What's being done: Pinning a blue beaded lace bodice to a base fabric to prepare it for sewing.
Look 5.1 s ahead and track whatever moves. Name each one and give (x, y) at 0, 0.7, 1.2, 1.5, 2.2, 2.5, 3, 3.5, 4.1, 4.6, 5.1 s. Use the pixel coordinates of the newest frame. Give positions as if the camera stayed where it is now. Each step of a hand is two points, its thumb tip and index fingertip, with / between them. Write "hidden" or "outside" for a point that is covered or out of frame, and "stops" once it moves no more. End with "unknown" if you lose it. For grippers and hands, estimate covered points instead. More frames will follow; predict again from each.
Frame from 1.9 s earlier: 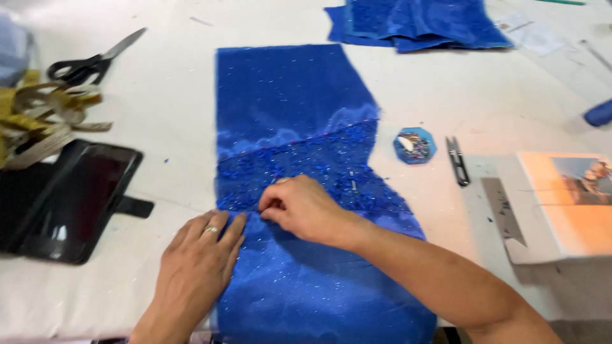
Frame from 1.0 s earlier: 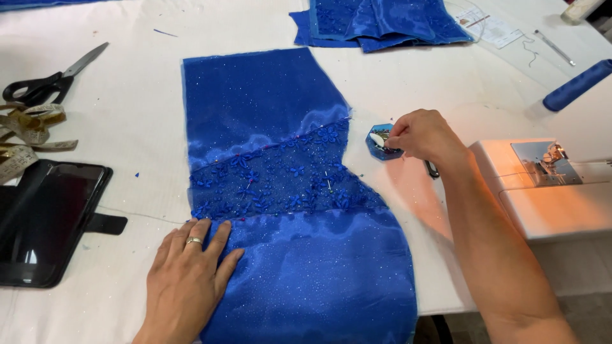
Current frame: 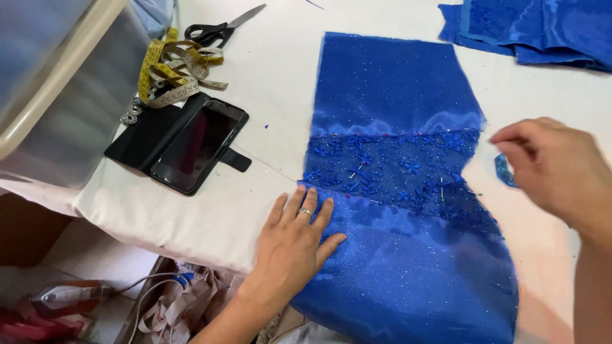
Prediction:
blue satin bodice with beaded lace panel: (394, 170) (394, 170) (394, 170) (397, 173) (403, 177) (404, 177) (404, 176) (403, 175) (404, 174) (396, 169) (395, 170)
sewing pin: (488, 141) (322, 189) (319, 189) hidden hidden hidden hidden hidden hidden hidden hidden
left hand: (346, 235)/(329, 198) (344, 234)/(328, 200) (345, 234)/(328, 200) (324, 209)/(317, 192) (306, 184)/(295, 184) (316, 181)/(305, 179) (310, 188)/(307, 177) (305, 186)/(306, 173) (304, 186)/(309, 171) (322, 119)/(313, 111) (322, 120)/(316, 103)
right hand: (504, 146)/(495, 142) (335, 188)/(331, 188) (334, 189)/(329, 189) (332, 193)/(333, 194) (336, 196)/(333, 192) (337, 194)/(334, 190) (332, 196)/(330, 191) (334, 197)/(333, 190) (330, 194)/(338, 187) (309, 272)/(312, 200) (308, 269)/(308, 197)

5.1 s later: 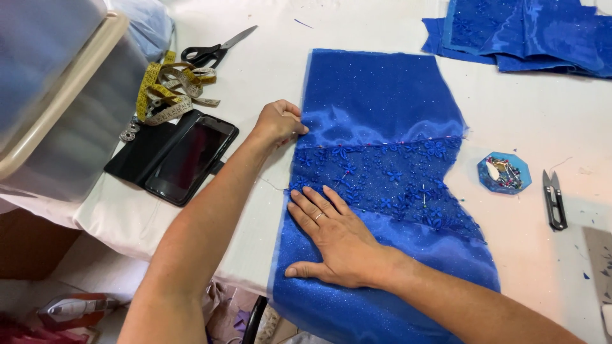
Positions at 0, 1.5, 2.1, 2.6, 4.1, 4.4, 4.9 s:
blue satin bodice with beaded lace panel: (375, 178) (332, 163) (355, 155) (356, 181) (358, 185) (358, 179) (356, 177)
left hand: (305, 132)/(299, 116) (278, 43)/(275, 45) (218, 199)/(216, 196) (184, 219)/(173, 221) (333, 256)/(340, 232) (334, 231)/(341, 219) (326, 222)/(339, 211)
right hand: (284, 274)/(287, 205) (426, 302)/(467, 304) (492, 64)/(498, 51) (374, 238)/(365, 226) (415, 236)/(403, 229) (418, 227)/(406, 212) (412, 215)/(400, 208)

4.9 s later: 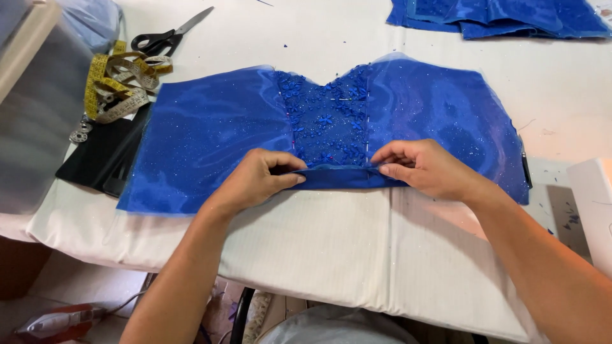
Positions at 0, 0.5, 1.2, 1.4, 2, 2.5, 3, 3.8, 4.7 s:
left hand: (299, 182)/(311, 170) (296, 181)/(306, 172) (296, 180)/(307, 171) (297, 184)/(307, 176) (292, 174)/(305, 177) (310, 208)/(322, 214) (296, 219)/(318, 205) (338, 240)/(330, 185) (325, 180)/(316, 142)
right hand: (385, 167)/(373, 163) (383, 168)/(372, 165) (383, 169)/(372, 166) (383, 169)/(372, 168) (370, 199)/(357, 196) (360, 210)/(355, 213) (364, 232)/(361, 223) (347, 234)/(347, 199) (343, 194)/(344, 148)

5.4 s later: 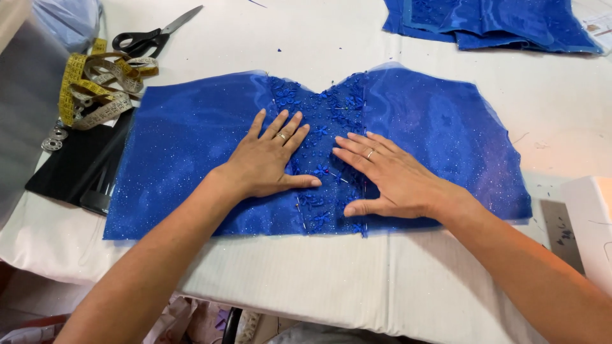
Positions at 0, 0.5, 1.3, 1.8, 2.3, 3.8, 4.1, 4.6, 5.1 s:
left hand: (321, 185)/(307, 128) (326, 240)/(342, 184) (325, 237)/(322, 221) (327, 226)/(318, 228) (327, 229)/(320, 228) (376, 291)/(354, 232) (397, 296)/(353, 231) (396, 311)/(365, 243) (341, 262)/(304, 201)
right hand: (343, 219)/(336, 154) (361, 279)/(336, 202) (352, 244)/(345, 215) (345, 234)/(342, 218) (348, 229)/(348, 223) (374, 249)/(366, 234) (365, 232)/(356, 218) (315, 217)/(310, 205) (364, 190)/(348, 190)

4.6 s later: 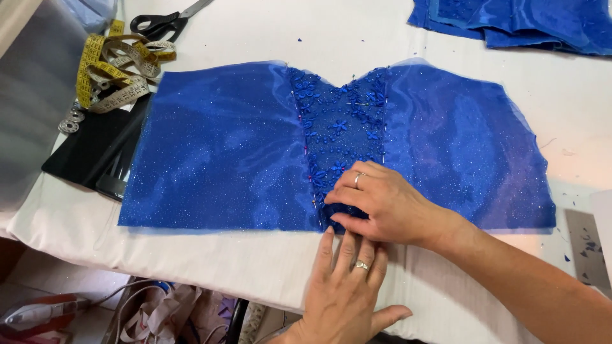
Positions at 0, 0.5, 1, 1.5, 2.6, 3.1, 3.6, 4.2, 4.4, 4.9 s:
blue satin bodice with beaded lace panel: (344, 147) (344, 147) (344, 147) (342, 152) (342, 160) stops
left hand: (409, 314)/(380, 243) (356, 262)/(321, 197) (247, 239)/(259, 209) (199, 219)/(206, 210) (308, 162)/(292, 111) (307, 302)/(339, 233) (282, 264)/(302, 220) (283, 229)/(294, 222) stops
right hand: (332, 214)/(327, 201) (384, 190)/(367, 189) (443, 245)/(431, 224) (480, 225)/(462, 219) (363, 179)/(375, 121) (401, 319)/(376, 239) (414, 276)/(406, 249) (414, 246)/(405, 233) (417, 244)/(406, 232) (418, 240)/(408, 230)

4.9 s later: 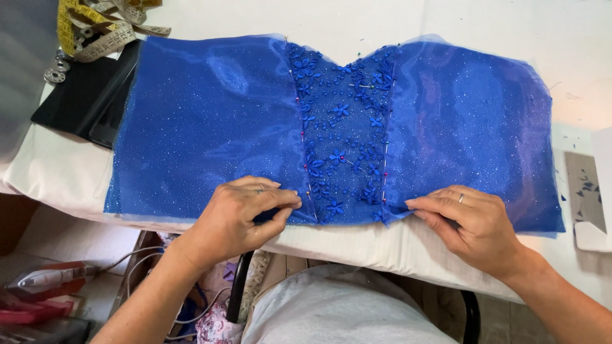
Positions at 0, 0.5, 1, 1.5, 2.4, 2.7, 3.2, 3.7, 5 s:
left hand: (288, 208)/(301, 203) (336, 211)/(347, 199) (338, 195)/(344, 186) (320, 186)/(327, 170) (314, 194)/(322, 188) (315, 203)/(323, 194) (316, 233)/(317, 225) (348, 223)/(345, 217) (360, 250)/(349, 222)
right hand: (420, 213)/(410, 204) (404, 236)/(400, 207) (378, 204)/(381, 187) (385, 185)/(385, 176) (389, 196)/(394, 191) (388, 203)/(391, 198) (389, 245)/(388, 229) (357, 233)/(365, 215) (361, 233)/(356, 220)

